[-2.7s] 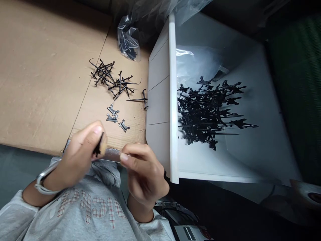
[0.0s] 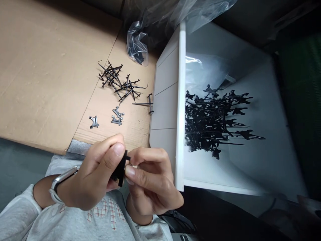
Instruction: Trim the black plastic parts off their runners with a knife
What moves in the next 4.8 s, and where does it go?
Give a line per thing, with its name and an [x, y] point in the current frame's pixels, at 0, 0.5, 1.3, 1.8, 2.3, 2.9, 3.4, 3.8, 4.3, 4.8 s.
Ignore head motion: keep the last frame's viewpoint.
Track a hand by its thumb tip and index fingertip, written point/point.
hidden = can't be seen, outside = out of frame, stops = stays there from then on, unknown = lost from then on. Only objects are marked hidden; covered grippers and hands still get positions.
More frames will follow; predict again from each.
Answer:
small utility knife: [132, 167] [133, 168] [129, 167] [132, 168] [134, 173] [132, 168] [139, 171] [144, 165] [148, 160] [146, 179]
black plastic bracket: [121, 167] [126, 171] [126, 169] [127, 172] [129, 176] [129, 172] [133, 172] [132, 166] [139, 167] [136, 178]
left hand: [132, 137]/[113, 167] [129, 141]/[119, 172] [124, 142]/[117, 171] [125, 143]/[118, 174] [126, 148]/[119, 175] [122, 148]/[118, 175] [117, 147]/[127, 177] [126, 154]/[122, 175] [135, 163]/[136, 168] [126, 163]/[133, 153]
right hand: [135, 170]/[120, 170] [135, 172]/[122, 177] [133, 170]/[123, 174] [135, 175]/[124, 180] [138, 177]/[125, 183] [135, 175]/[124, 177] [146, 177]/[137, 179] [141, 172]/[147, 160] [135, 164]/[153, 156] [135, 184]/[139, 182]

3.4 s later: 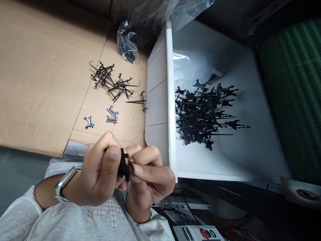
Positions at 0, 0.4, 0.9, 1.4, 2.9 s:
small utility knife: [131, 165] [136, 159] [139, 154] [138, 172] [140, 167]
black plastic bracket: [123, 165] [122, 160] [129, 160] [126, 171] [125, 166]
left hand: [109, 144]/[121, 172] [117, 150]/[117, 171] [128, 158]/[130, 163] [120, 159]/[126, 149] [133, 175]/[129, 151]
right hand: [138, 170]/[129, 172] [134, 166]/[138, 154] [128, 159]/[143, 149] [129, 178]/[131, 174] [132, 172]/[137, 168]

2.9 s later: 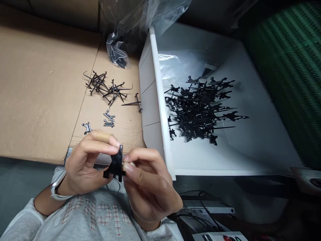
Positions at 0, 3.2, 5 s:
small utility knife: [129, 165] [134, 156] [128, 165]
black plastic bracket: [116, 165] [119, 152] [114, 157]
left hand: [125, 174]/[118, 151] [110, 147]/[114, 153] [120, 136]/[106, 163]
right hand: [125, 171]/[123, 165] [124, 157]/[134, 151] [118, 171]/[114, 163]

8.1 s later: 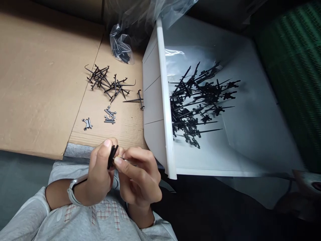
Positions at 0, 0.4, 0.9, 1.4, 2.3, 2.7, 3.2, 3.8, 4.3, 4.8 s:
small utility knife: [122, 159] [119, 157] [117, 159] [118, 158] [118, 160] [135, 148] [130, 143] [120, 140] [121, 141] [135, 164]
black plastic bracket: [112, 157] [110, 154] [108, 154] [108, 155] [109, 157] [88, 127] stops
black plastic bracket: [109, 120] [109, 120] [109, 120] [109, 120] [109, 120] [109, 120] [111, 119] [112, 137] [113, 137] [115, 141]
left hand: [123, 131]/[108, 162] [121, 129]/[110, 159] [119, 127]/[103, 160] [119, 128]/[107, 161] [114, 131]/[105, 163] [89, 125]/[85, 135] [103, 123]/[108, 120] [101, 136]/[109, 140] [109, 139]/[117, 142] [112, 143]/[116, 145]
right hand: [124, 165]/[112, 162] [121, 160]/[109, 158] [123, 164]/[111, 160] [120, 164]/[108, 159] [120, 162]/[111, 159] [131, 150]/[127, 150] [132, 145]/[126, 145] [121, 148]/[113, 142] [119, 145]/[114, 140] [150, 148]/[129, 123]

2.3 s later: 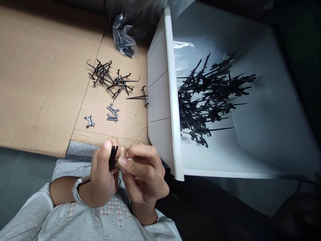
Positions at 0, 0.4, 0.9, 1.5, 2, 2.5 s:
small utility knife: [122, 160] [139, 147] [135, 142] [124, 139] [126, 140] [141, 165]
black plastic bracket: [113, 158] [90, 125] stops
black plastic bracket: [112, 118] [112, 118] [114, 117] [115, 137] [118, 138] [118, 143]
left hand: [118, 130]/[109, 162] [92, 122]/[88, 133] [106, 121]/[111, 117] [104, 135]/[112, 138] [112, 138]/[120, 141] [115, 142]/[119, 144]
right hand: [124, 162]/[115, 159] [135, 149]/[131, 150] [136, 144]/[130, 144] [125, 147]/[117, 141] [123, 144]/[118, 139] [157, 148]/[134, 122]

